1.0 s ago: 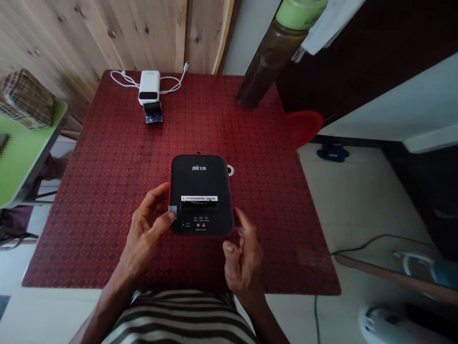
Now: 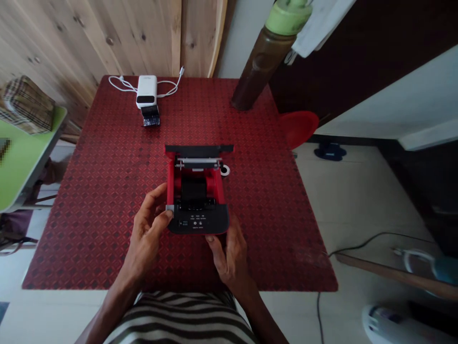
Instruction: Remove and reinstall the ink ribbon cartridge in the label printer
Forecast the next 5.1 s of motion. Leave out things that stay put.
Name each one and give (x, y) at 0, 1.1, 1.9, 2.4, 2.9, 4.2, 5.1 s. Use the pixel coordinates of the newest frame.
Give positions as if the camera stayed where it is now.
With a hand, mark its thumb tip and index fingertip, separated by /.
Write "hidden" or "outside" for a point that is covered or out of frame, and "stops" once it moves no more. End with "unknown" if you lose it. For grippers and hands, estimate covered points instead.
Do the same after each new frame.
black ribbon roll with white core: (193, 188) (189, 185) (266, 195) (232, 212) stops
black ribbon roll with white core: (225, 171) (225, 171) (225, 171) (225, 171) (226, 171) (196, 195) (193, 186)
left hand: (173, 207)/(170, 185) (152, 193)/(166, 189) (159, 195)/(169, 190) (160, 196)/(169, 190) (159, 195)/(168, 190) (157, 199)/(168, 193) (160, 199)/(170, 194)
right hand: (211, 232)/(216, 208) (195, 181)/(186, 183) (260, 197)/(272, 195) (226, 220)/(226, 203) (226, 181)/(225, 172) (204, 199)/(193, 190) (198, 183)/(191, 192)

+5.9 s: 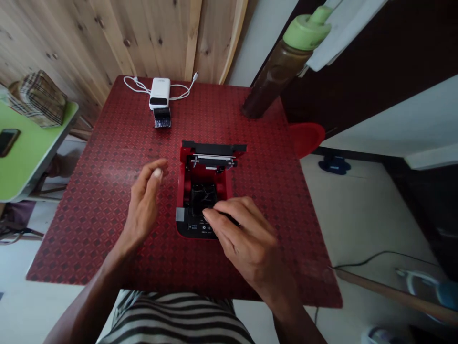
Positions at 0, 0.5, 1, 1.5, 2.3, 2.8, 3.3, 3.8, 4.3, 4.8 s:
black ribbon roll with white core: (203, 195) (205, 195) (205, 195) (205, 195) (205, 195) (205, 195) (205, 195) (205, 195) (198, 191) (197, 187)
left hand: (159, 167)/(168, 164) (190, 161)/(182, 155) (191, 195)/(183, 176) (190, 195)/(183, 174) (183, 207)/(180, 182) (183, 206)/(181, 183) (184, 204)/(182, 182) (168, 193)/(174, 182) (163, 187)/(170, 184) (164, 187)/(171, 184)
right hand: (213, 212)/(201, 217) (217, 223)/(205, 218) (225, 223)/(218, 213) (231, 225)/(228, 208) (218, 235)/(246, 212) (217, 235)/(250, 211) (220, 236)/(247, 215) (223, 190)/(210, 187) (202, 189)/(197, 190) (203, 189)/(197, 188)

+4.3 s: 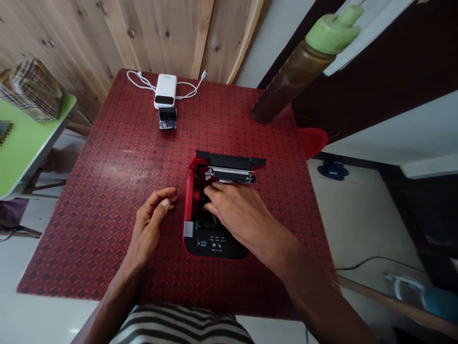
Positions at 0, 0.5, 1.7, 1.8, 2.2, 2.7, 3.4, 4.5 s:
black ribbon roll with white core: (252, 232) (252, 232) (252, 232) (252, 232) (251, 233) (348, 282) (207, 203) (210, 201)
black ribbon roll with white core: (205, 201) (206, 198) (245, 192) stops
left hand: (169, 197)/(175, 192) (170, 196)/(177, 192) (175, 199)/(177, 192) (175, 200)/(177, 193) (179, 201)/(179, 194) (178, 204)/(180, 195) stops
right hand: (210, 198)/(203, 198) (211, 199)/(205, 197) (239, 199)/(237, 190) (247, 206)/(244, 192) (242, 238)/(240, 225) (319, 280)/(293, 250) (215, 205)/(206, 203) (215, 219)/(211, 229)

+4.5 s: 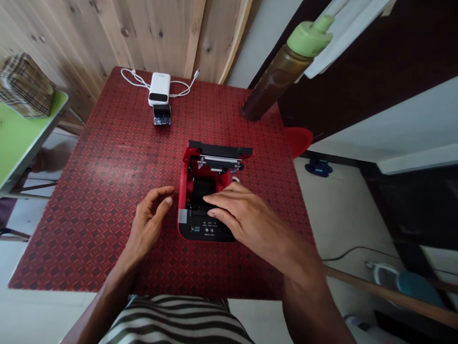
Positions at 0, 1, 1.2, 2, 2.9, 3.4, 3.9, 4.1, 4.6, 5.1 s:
left hand: (173, 196)/(175, 190) (171, 193)/(171, 189) (170, 192)/(170, 189) (187, 163)/(187, 168) (191, 193)/(184, 171) (185, 208)/(180, 186) (186, 207)/(181, 186) (185, 205)/(181, 186) (185, 207)/(182, 185) (163, 195)/(173, 184)
right hand: (208, 207)/(205, 216) (216, 204)/(216, 220) (216, 199)/(214, 214) (228, 217)/(214, 219) (231, 219)/(225, 206) (241, 234)/(240, 212) (229, 243)/(224, 217) (229, 242)/(224, 217) (227, 240)/(221, 218) (235, 206)/(222, 198)

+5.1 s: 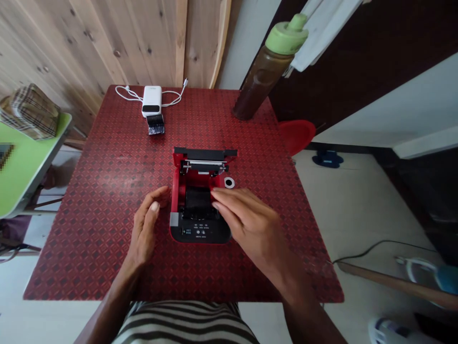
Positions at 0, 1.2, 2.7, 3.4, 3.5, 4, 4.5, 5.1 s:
black ribbon roll with white core: (198, 199) (251, 210) (232, 218) stops
black ribbon roll with white core: (229, 183) (229, 183) (234, 183) (216, 208) (208, 201) (193, 195) stops
left hand: (157, 201)/(168, 190) (155, 198)/(169, 195) (161, 199)/(169, 196) stops
right hand: (226, 207)/(213, 200) (246, 215)/(245, 206) (228, 188)/(230, 181) (214, 228)/(213, 196) (207, 218)/(212, 196) (201, 198)/(191, 198) (205, 191)/(192, 193) (198, 212)/(186, 218)

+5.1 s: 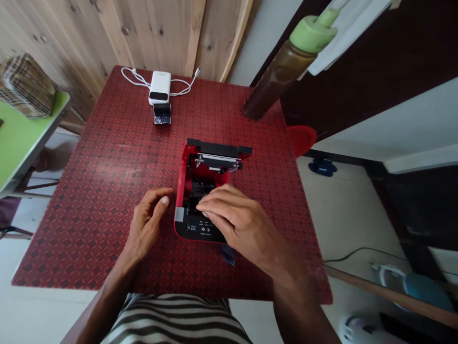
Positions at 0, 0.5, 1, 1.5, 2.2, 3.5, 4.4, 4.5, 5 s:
black ribbon roll with white core: (201, 192) (206, 194) (206, 194) (206, 194) (206, 194) (206, 194) (200, 188) (210, 193) (258, 174)
left hand: (168, 195)/(174, 192) (175, 128)/(186, 144) (189, 195)/(179, 170) (191, 197)/(185, 173) (180, 208)/(178, 186) (167, 198)/(176, 186) (165, 192)/(176, 191) (165, 193)/(177, 191) (169, 193)/(176, 191)
right hand: (205, 209)/(192, 214) (211, 218)/(197, 217) (213, 228)/(196, 225) (219, 224)/(222, 205) (238, 201)/(232, 195) (215, 191)/(204, 192) (202, 188)/(196, 189) (211, 190)/(206, 190) (252, 173)/(262, 174)

